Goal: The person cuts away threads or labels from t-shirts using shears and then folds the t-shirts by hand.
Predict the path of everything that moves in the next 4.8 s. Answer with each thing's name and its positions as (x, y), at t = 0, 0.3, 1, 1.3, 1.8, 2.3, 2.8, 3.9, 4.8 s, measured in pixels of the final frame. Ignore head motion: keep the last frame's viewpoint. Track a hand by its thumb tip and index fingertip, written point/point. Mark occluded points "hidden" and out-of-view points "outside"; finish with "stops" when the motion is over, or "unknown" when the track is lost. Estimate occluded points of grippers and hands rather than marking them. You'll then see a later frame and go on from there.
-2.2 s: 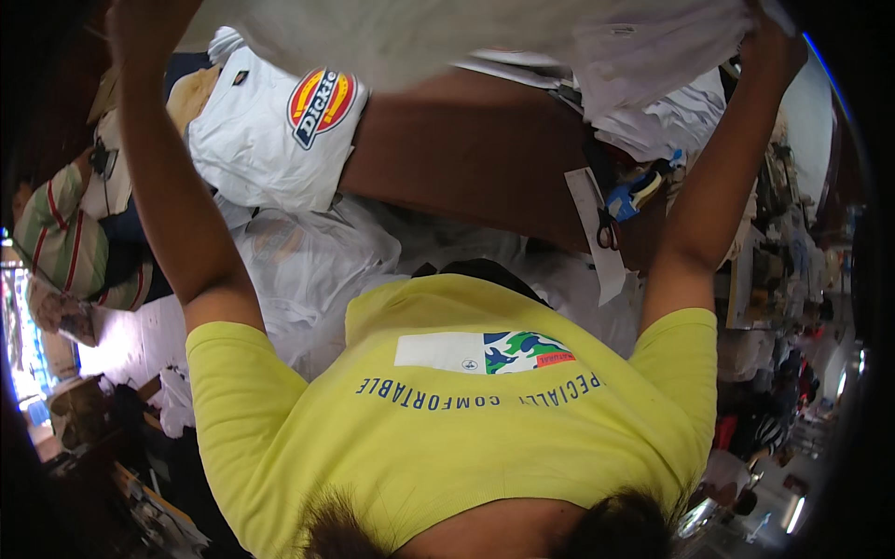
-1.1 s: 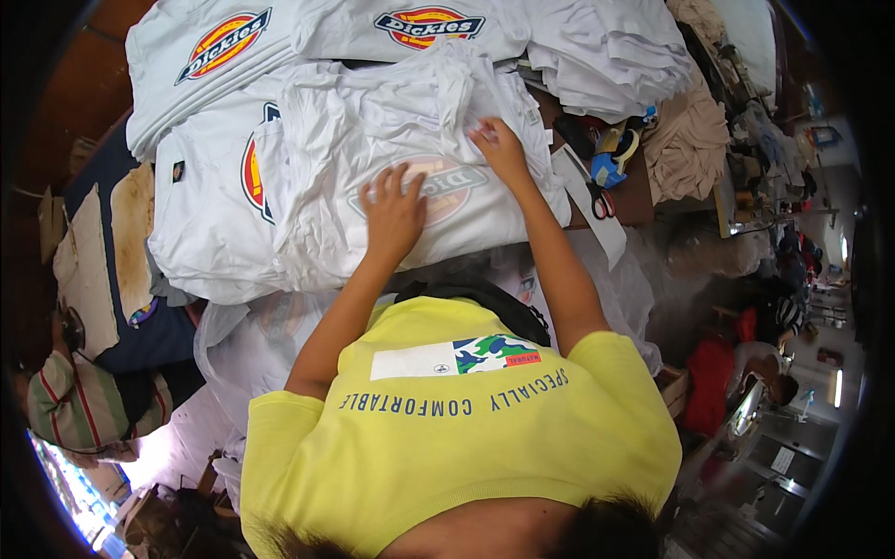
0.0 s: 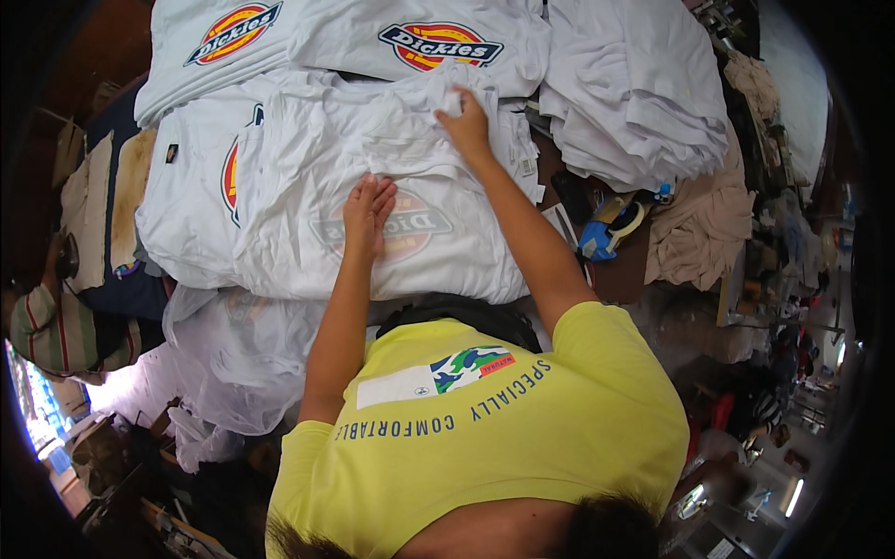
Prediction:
stack of white sleeveless Dickies shirts: (392, 189) (392, 190) (385, 189) (383, 189) (383, 187) (386, 194) (381, 212) (381, 280) (372, 402)
left hand: (369, 179)/(372, 174) (371, 168)/(358, 160) (361, 209)/(345, 180) (364, 206)/(344, 182) (367, 212)/(362, 188) (355, 209)/(343, 179) (390, 287)/(368, 217) (426, 128)/(426, 110) (369, 460)/(382, 461)
right hand: (435, 112)/(448, 95) (404, 168)/(401, 151) (441, 118)/(454, 110) (376, 227)/(373, 213) (396, 168)/(396, 143) (409, 120)/(416, 106) (419, 235)/(424, 206) (401, 444)/(393, 421) (429, 468)/(425, 458)

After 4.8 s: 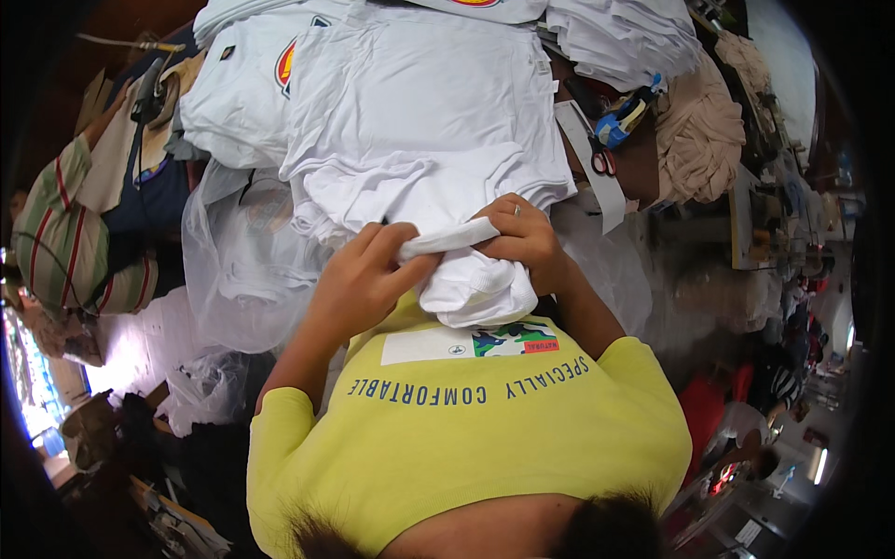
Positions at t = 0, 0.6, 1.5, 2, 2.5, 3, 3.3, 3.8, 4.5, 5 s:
stack of white sleeveless Dickies shirts: (427, 161) (431, 198) (435, 180) (449, 190) (480, 129) (473, 102) (438, 72) (451, 64) stops
white paper strip: (592, 165) (592, 165) (592, 165) (592, 165) (592, 165) (592, 165) (592, 165) (602, 177) (595, 138) (601, 129)
red-handled scissors: (597, 155) (597, 155) (597, 155) (597, 155) (597, 155) (597, 155) (597, 155) (597, 155) (602, 127) (600, 115)
left hand: (408, 270)/(426, 260) (405, 184)/(415, 153) (396, 197)/(403, 201) (336, 299)/(346, 238) (207, 188)/(147, 143) unknown
right hand: (483, 278)/(480, 250) (531, 304)/(528, 283) (552, 247)/(550, 230) (540, 263)/(535, 236) (621, 132)/(611, 62) outside outside (566, 170)/(576, 151) (599, 130)/(603, 115) (622, 117)/(658, 117)

